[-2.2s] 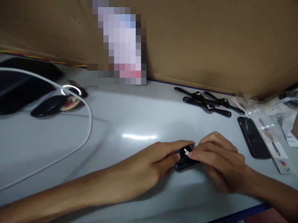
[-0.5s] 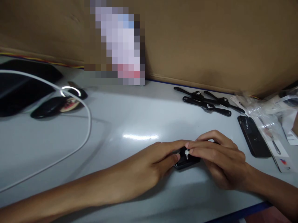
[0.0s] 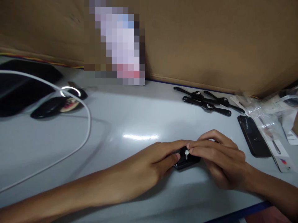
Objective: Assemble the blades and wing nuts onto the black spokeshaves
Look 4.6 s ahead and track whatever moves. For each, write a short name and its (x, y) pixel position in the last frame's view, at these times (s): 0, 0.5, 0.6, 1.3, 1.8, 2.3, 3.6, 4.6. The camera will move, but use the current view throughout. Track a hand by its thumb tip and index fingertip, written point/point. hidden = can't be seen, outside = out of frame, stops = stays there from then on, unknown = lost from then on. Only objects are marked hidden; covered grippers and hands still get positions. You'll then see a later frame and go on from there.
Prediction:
right hand: (206, 153)/(187, 155) (206, 156)/(189, 159) (206, 157)/(189, 160) (207, 151)/(191, 155) (206, 159)/(188, 161) (204, 162)/(188, 164) (206, 155)/(187, 156) (206, 152)/(185, 157)

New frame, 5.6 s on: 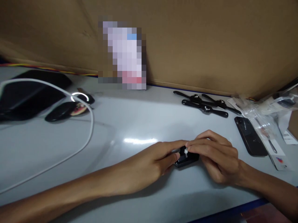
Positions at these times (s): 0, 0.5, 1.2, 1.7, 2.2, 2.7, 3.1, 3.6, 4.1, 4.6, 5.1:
silver wing nut: (186, 151) (186, 151) (186, 151) (187, 153) (188, 153) (186, 154) (185, 153) (186, 153) (185, 154) (184, 157) (186, 153)
left hand: (184, 152)/(198, 154) (186, 154)/(199, 151) (185, 155)/(201, 155) (182, 155)/(188, 166) (188, 153)/(198, 158) (188, 159)/(194, 162) (187, 155)/(189, 163) (188, 156)/(184, 165) (187, 156)/(184, 168) (187, 155)/(184, 169) (187, 146)/(188, 166)
right hand: (202, 149)/(188, 154) (202, 150)/(187, 154) (201, 150)/(189, 156) (204, 149)/(194, 161) (205, 149)/(190, 155) (200, 149)/(188, 150) (192, 159)/(189, 158) (184, 169)/(190, 157) (184, 167)/(188, 157) (186, 166)/(187, 165) (186, 164)/(189, 156)

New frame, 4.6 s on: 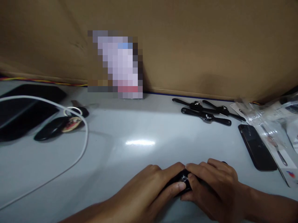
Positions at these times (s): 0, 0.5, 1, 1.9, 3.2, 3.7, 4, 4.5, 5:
silver wing nut: (184, 178) (185, 174) (184, 171) (183, 181) (184, 179) (184, 178) (184, 175) stops
left hand: (187, 176)/(183, 191) (186, 168)/(188, 188) (188, 169)/(186, 190) (182, 180)/(180, 184) (184, 171)/(182, 191) (185, 175)/(184, 193) (184, 178)/(186, 190) (184, 169)/(174, 193) (182, 176)/(183, 189)
right hand: (185, 191)/(187, 186) (185, 191)/(189, 177) (189, 174)/(196, 172) (186, 185)/(195, 181) (187, 183)/(196, 182) (188, 172)/(196, 178) (189, 173)/(196, 176) (184, 182)/(194, 176) (186, 181)/(189, 168)

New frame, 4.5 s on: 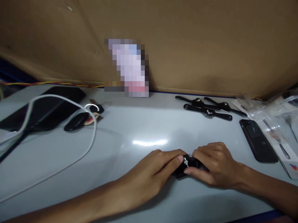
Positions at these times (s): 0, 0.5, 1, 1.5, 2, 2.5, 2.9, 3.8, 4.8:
left hand: (186, 156)/(177, 176) (184, 162)/(185, 174) (183, 167)/(187, 172) (184, 167)/(185, 171) (186, 166)/(186, 171) (186, 165)/(185, 171) (186, 166)/(187, 169) (186, 163)/(185, 172) (185, 165)/(190, 169)
right hand: (186, 167)/(195, 164) (187, 165)/(191, 156) (203, 163)/(189, 171) (197, 161)/(187, 163) (193, 165)/(189, 167) (194, 167)/(188, 169) (192, 163)/(187, 158) (191, 170)/(187, 168) (198, 159)/(183, 164)

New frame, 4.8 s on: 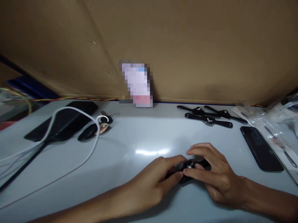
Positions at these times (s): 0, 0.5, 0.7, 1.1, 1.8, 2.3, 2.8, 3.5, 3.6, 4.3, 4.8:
black spokeshave: (188, 171) (189, 172) (189, 173) (189, 174) (189, 169) (190, 170) (192, 172) (195, 167) (195, 167) (194, 170) (193, 165)
silver wing nut: (190, 166) (190, 167) (192, 169) (192, 170) (193, 159) (204, 134) (205, 137) stops
spokeshave blade with black cap: (188, 166) (188, 167) (189, 169) (189, 172) (190, 162) (203, 136) (202, 140) stops
left hand: (186, 173)/(191, 177) (189, 174)/(188, 178) (189, 175)/(189, 177) (189, 175)/(191, 173) (189, 178)/(185, 173) (187, 180)/(184, 172) (191, 173)/(187, 176) (183, 160)/(191, 149) (185, 158)/(189, 138) (190, 167)/(182, 165) (187, 169)/(186, 163)
right hand: (199, 167)/(183, 171) (186, 174)/(188, 162) (182, 176)/(198, 169) (196, 170)/(189, 166) (187, 162)/(191, 159) (201, 133)/(204, 133) (220, 117)/(214, 117) (209, 129)/(205, 133) (207, 132)/(203, 136) (187, 179)/(188, 176) (215, 127)/(210, 136)

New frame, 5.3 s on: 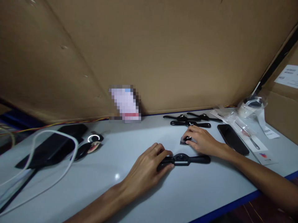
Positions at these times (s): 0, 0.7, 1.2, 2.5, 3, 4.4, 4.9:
black spokeshave: (181, 160) (180, 153) (176, 151) (203, 141) (200, 138) (193, 126) (193, 126)
black spokeshave: (190, 124) (190, 124) (190, 124) (174, 153) (172, 156) (173, 166) (173, 165)
silver wing nut: (188, 138) (196, 131) (197, 131) (197, 131) (197, 131) hidden hidden
spokeshave blade with black cap: (185, 140) (191, 123) stops
left hand: (171, 162)/(173, 157) (165, 155)/(170, 153) (162, 153)/(170, 144) (167, 153)/(170, 144) (173, 163)/(172, 155) (178, 173)/(173, 165) (177, 172)/(174, 164)
right hand: (187, 142)/(183, 141) (193, 131)/(190, 134) (177, 158)/(174, 151) (182, 154)/(181, 153) (203, 142)/(200, 141) (180, 162)/(176, 173) (176, 165)/(174, 166)

